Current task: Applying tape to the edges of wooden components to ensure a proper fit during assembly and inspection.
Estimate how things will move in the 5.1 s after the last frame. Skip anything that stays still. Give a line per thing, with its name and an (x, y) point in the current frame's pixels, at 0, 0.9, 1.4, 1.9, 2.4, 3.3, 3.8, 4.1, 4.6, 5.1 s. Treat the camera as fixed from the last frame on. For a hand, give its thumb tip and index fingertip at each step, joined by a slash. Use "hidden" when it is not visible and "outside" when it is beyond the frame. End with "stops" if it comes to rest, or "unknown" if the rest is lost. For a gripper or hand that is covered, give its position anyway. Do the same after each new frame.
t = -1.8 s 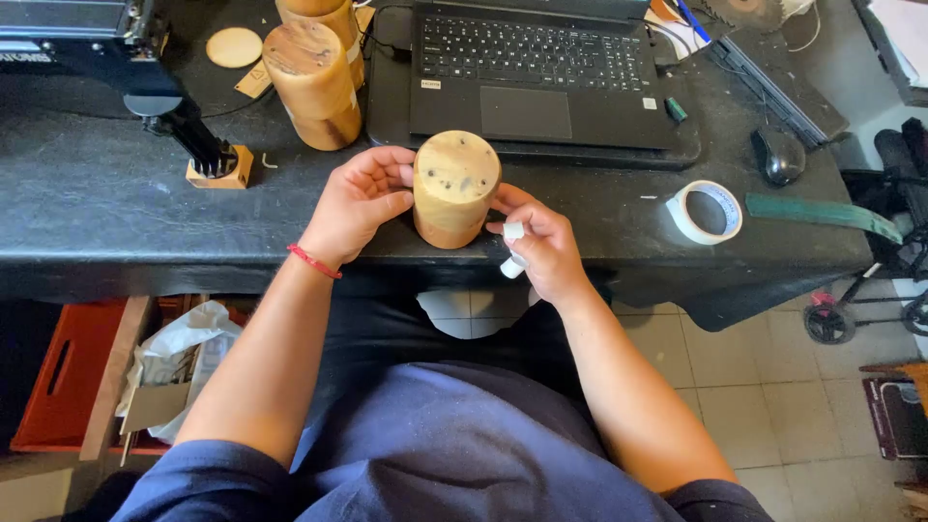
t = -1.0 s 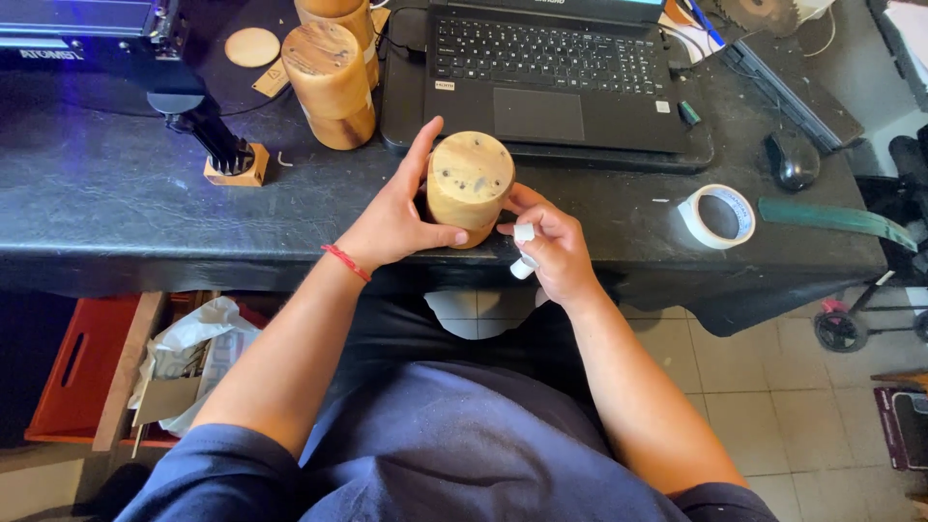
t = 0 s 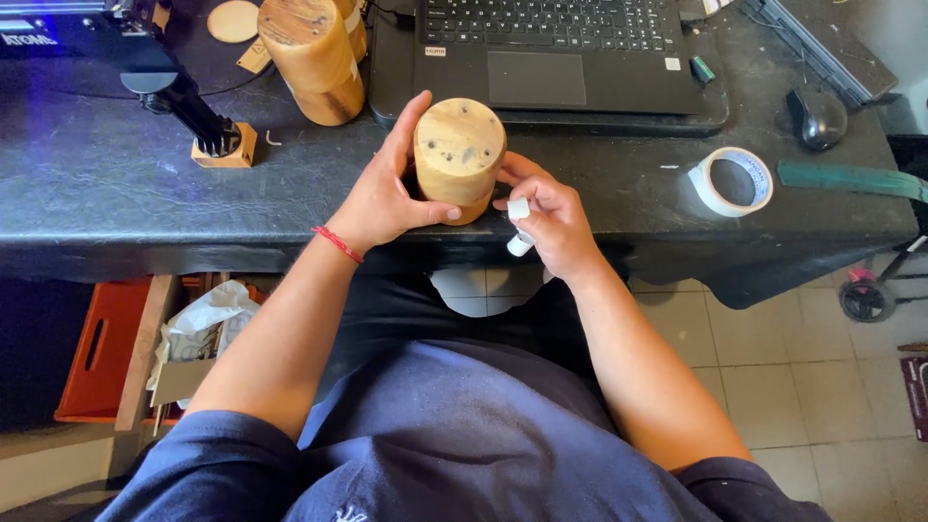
strip of white tape: (519, 226) (536, 195) (532, 199) (531, 199) (540, 228) (459, 236) (458, 207) stops
left hand: (459, 212)/(425, 95) (459, 217)/(423, 93) (459, 212)/(428, 101) (459, 214)/(430, 103) (443, 226)/(397, 121) (401, 230)/(401, 232) (396, 196)/(396, 196) (397, 194)/(396, 194) (401, 188)/(398, 189) (402, 179)/(403, 178)
right hand: (510, 205)/(513, 214) (518, 192)/(522, 191) (518, 191)/(519, 192) (519, 193)/(516, 190) (539, 208)/(540, 216) (520, 244)/(516, 238) (516, 213)/(519, 212) (517, 206)/(517, 206) (515, 194)/(515, 197) (507, 181)/(510, 184)

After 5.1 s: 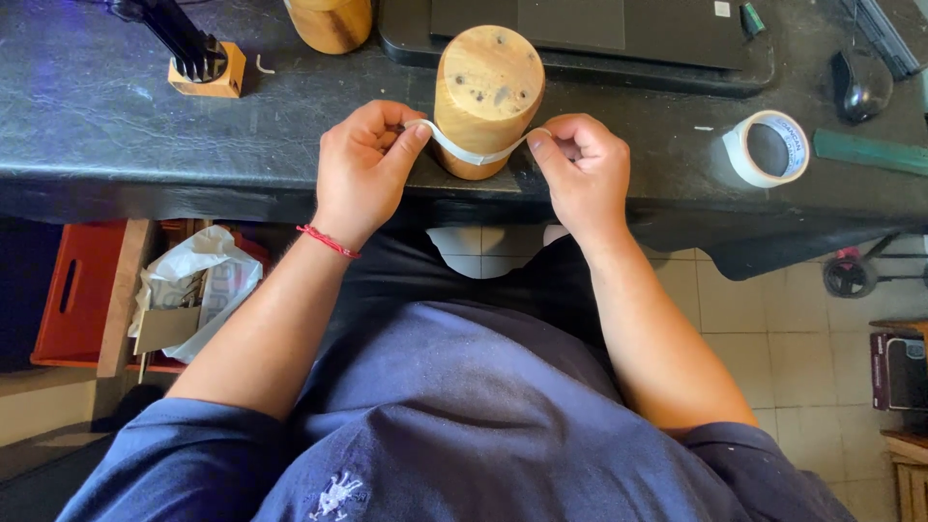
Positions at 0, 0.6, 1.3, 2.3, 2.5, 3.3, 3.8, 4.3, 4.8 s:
pale wooden cup with dark spots: (489, 87) (489, 87) (487, 93) (522, 265) (522, 288) (542, 276) (577, 275) (576, 288) (564, 293)
orange-brown wooden cup: (473, 160) (473, 160) (474, 159) (501, 347) (495, 364) (505, 344) (492, 291) (487, 292) (477, 286)
strip of white tape: (477, 158) (517, 217) (594, 139) (622, 157) stops
left hand: (419, 123)/(420, 123) (427, 168)/(410, 126) (504, 177)/(424, 17) (501, 328)/(543, 248) (510, 349)/(540, 266) (496, 397)/(507, 256) (491, 362)/(466, 244) (469, 346)/(461, 260) (463, 359)/(456, 235)
right hand: (535, 133)/(538, 137) (593, 206)/(596, 212) (627, 133)/(649, 151) (607, 241)/(524, 180) (553, 289)/(505, 243) (591, 286)/(540, 224) (606, 334)/(621, 206) (596, 351)/(597, 218) (592, 354)/(583, 230)

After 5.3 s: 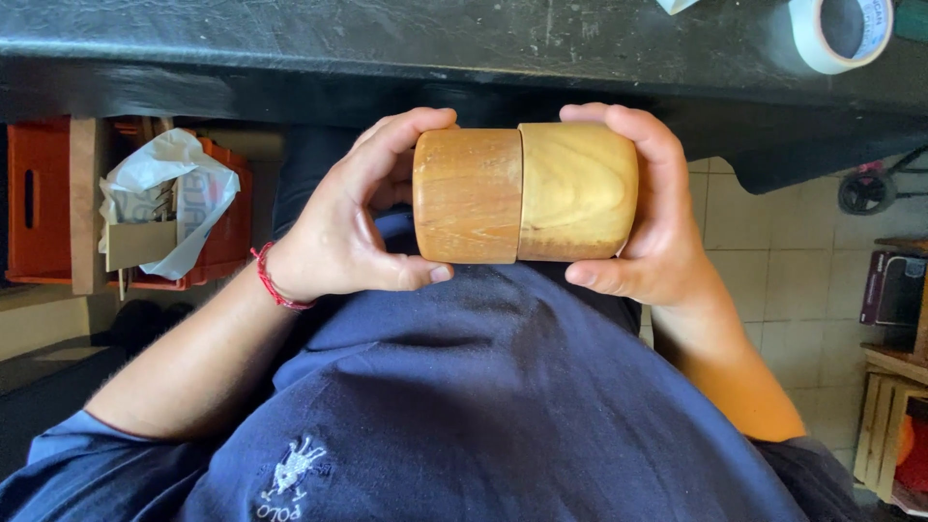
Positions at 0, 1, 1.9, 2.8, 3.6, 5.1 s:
pale wooden cup with dark spots: (577, 191) (563, 220) (632, 171) (607, 161) (655, 161) (617, 208)
orange-brown wooden cup: (467, 196) (451, 209) (459, 193) (489, 226) (495, 209) (471, 210)
left hand: (446, 278)/(447, 120) (429, 289)/(445, 130) (430, 261)/(442, 114) (451, 169)/(481, 158) (474, 257)/(480, 184) (458, 281)/(455, 150)
right hand: (574, 278)/(613, 119) (556, 237)/(584, 248) (668, 245)/(685, 90) (679, 179)/(540, 161) (724, 201)/(574, 163) (580, 232)/(636, 232)

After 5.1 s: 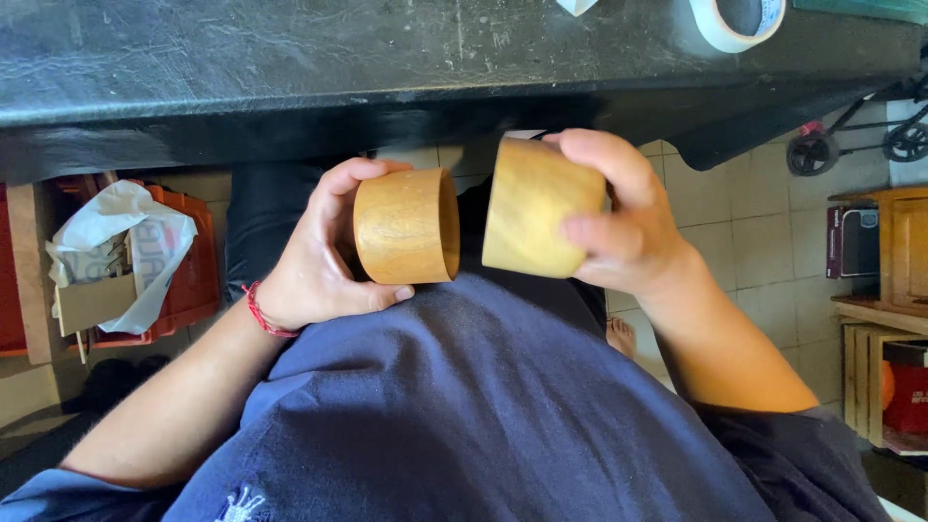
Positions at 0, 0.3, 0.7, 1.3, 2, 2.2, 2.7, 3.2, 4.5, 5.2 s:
pale wooden cup with dark spots: (542, 207) (537, 189) (521, 185) (515, 197) (492, 216) (489, 215) (489, 207) (491, 210) outside outside
orange-brown wooden cup: (406, 226) (404, 215) (401, 211) (403, 209) (406, 222) (403, 221) (405, 215) (399, 219) (329, 38) (323, 53)
left hand: (404, 298)/(381, 171) (402, 287)/(376, 160) (401, 282)/(374, 156) (398, 277)/(385, 153) (405, 291)/(392, 161) (404, 289)/(388, 159) (401, 284)/(389, 154) (405, 293)/(374, 161) (385, 116)/outside (349, 94)/outside
right hand: (517, 233)/(558, 229) (542, 265)/(570, 119) (516, 257)/(539, 113) (508, 261)/(535, 138) (493, 267)/(508, 174) (489, 268)/(510, 157) (491, 271)/(510, 141) (494, 279)/(518, 138) (427, 74)/outside (347, 50)/outside

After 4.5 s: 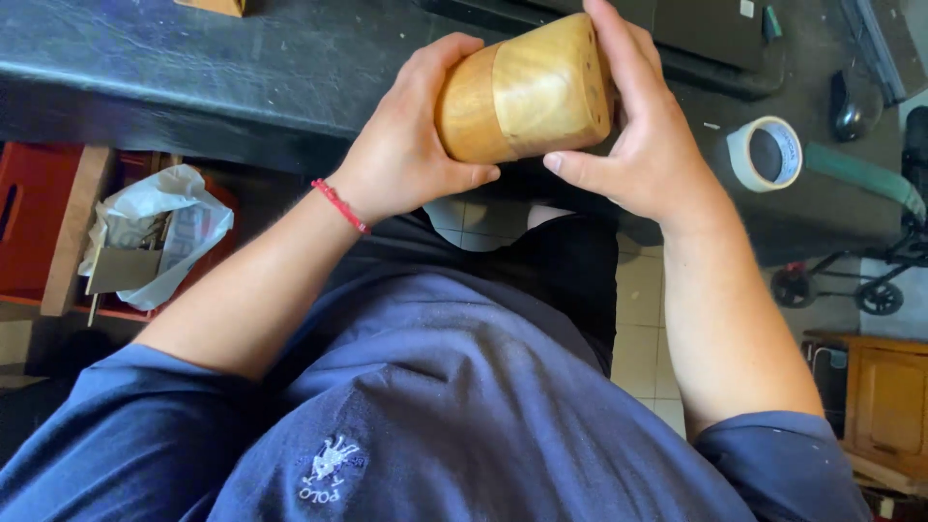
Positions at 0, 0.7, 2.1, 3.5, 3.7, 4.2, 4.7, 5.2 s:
pale wooden cup with dark spots: (554, 84) (479, 68) (496, 78) stops
orange-brown wooden cup: (471, 110) (450, 116) (477, 127) stops
strip of white tape: hidden (650, 96) (650, 96) (491, 140) (531, 159) (527, 181) (521, 185) (519, 185)
left hand: (492, 176)/(475, 47) (459, 151)/(459, 55) (461, 110)/(459, 43) (482, 155)/(454, 44) (474, 127)/(457, 46) (457, 93)/(459, 49) (456, 97)/(460, 43) (457, 94)/(459, 52)
right hand: (547, 155)/(593, 3) (477, 120)/(500, 41) (512, 111)/(517, 69) (493, 135)/(517, 143) (556, 144)/(570, 142) (530, 164)/(539, 78) stops

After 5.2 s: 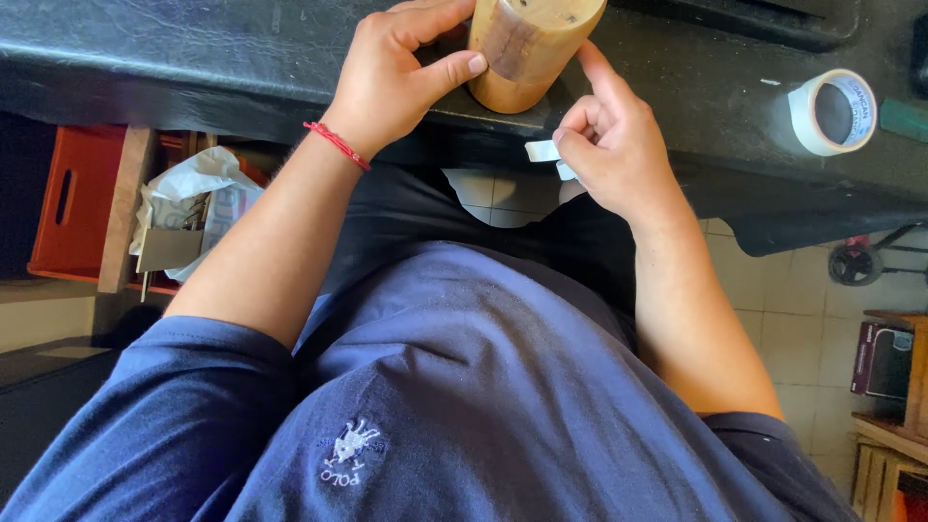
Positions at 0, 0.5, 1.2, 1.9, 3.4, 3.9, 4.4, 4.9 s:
strip of white tape: (551, 155) (550, 157) (550, 157) (518, 106) (497, 82) (500, 87) (503, 83) (534, 101)
left hand: (484, 57)/(486, 10) (484, 61)/(481, 7) (485, 60)/(484, 5) (511, 110)/(477, 10) (497, 76)/(494, 32) (484, 90)/(486, 37) (504, 93)/(522, 34) (506, 89)/(512, 39)
right hand: (563, 139)/(570, 35) (562, 139)/(574, 36) (563, 140)/(573, 36) (522, 104)/(613, 41) (515, 95)/(591, 18) (513, 101)/(583, 22) (517, 102)/(591, 26) (581, 117)/(597, 64)

